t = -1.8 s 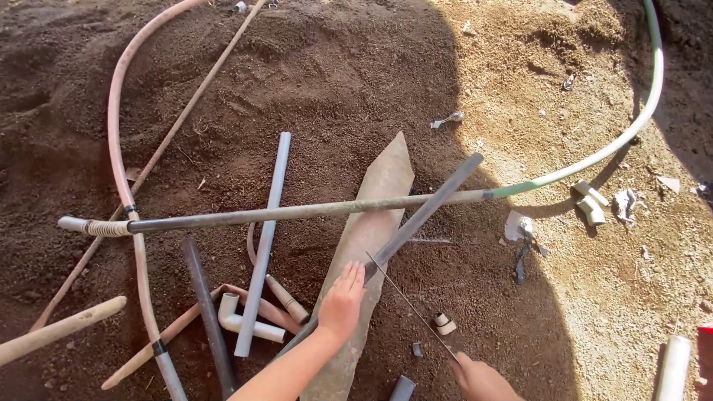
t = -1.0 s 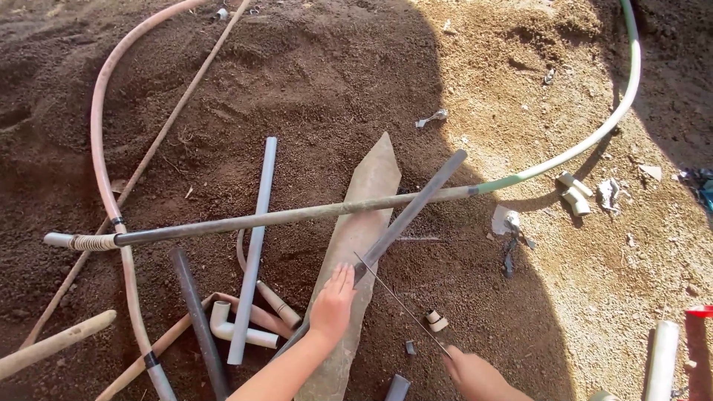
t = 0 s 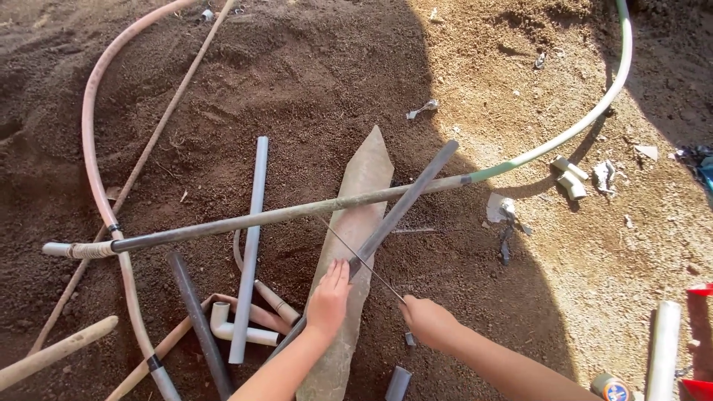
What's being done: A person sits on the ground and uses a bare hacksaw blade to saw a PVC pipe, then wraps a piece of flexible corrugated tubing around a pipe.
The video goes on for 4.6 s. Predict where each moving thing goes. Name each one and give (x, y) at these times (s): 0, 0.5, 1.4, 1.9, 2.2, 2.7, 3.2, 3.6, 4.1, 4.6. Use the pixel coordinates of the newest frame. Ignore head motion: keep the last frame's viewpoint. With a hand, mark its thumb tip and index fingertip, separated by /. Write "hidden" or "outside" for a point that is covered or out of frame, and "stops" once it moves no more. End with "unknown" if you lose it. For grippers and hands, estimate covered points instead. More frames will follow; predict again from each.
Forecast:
bare hacksaw blade: (363, 261) (399, 297) (360, 260) (375, 275) (360, 262) (359, 257) (382, 283) (365, 275) (356, 260) (388, 290)
right hand: (404, 308)/(412, 319) (444, 350)/(450, 355) (402, 311)/(410, 322) (413, 327)/(418, 340) (403, 309)/(411, 318) (401, 306)/(409, 316) (427, 336)/(432, 346) (406, 318)/(415, 328) (400, 309)/(409, 314) (432, 347)/(440, 357)

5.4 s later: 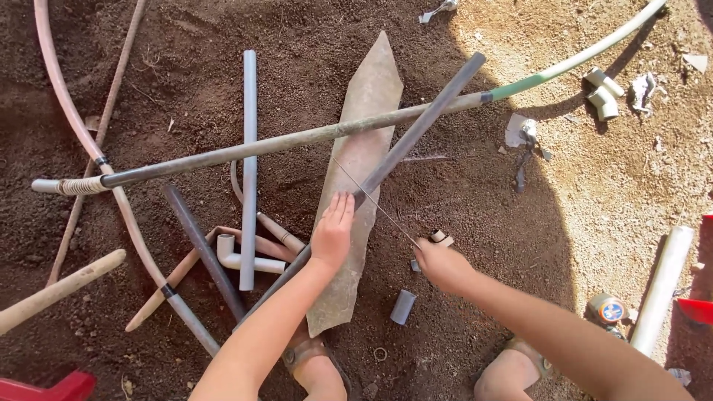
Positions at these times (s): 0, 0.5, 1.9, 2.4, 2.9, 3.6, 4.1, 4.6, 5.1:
bare hacksaw blade: (379, 207) (399, 228) (385, 214) (400, 226) (375, 202) (379, 216) (356, 189) (377, 214) (409, 239)
right hand: (418, 254)/(426, 261) (442, 280)/(449, 289) (430, 265)/(437, 274) (448, 275)/(457, 279) (418, 250)/(422, 254) (415, 268)/(422, 276) (398, 241)/(406, 249) (419, 269)/(425, 273) (455, 295)/(463, 299)

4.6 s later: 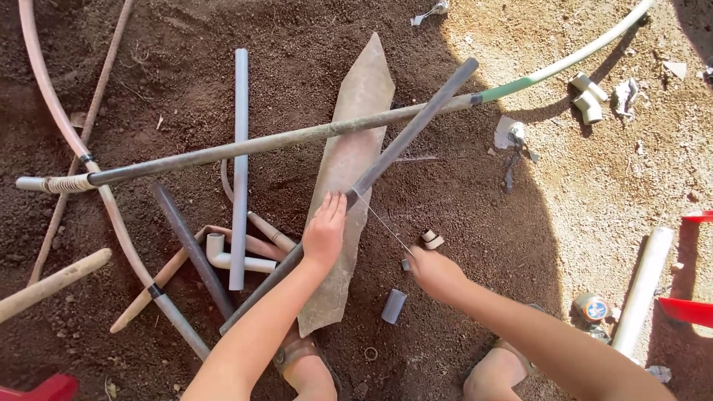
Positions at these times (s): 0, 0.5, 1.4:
bare hacksaw blade: (372, 213) (404, 238) (345, 184)
right hand: (414, 268)/(420, 271) (450, 294)/(458, 298) (385, 238)/(394, 249)

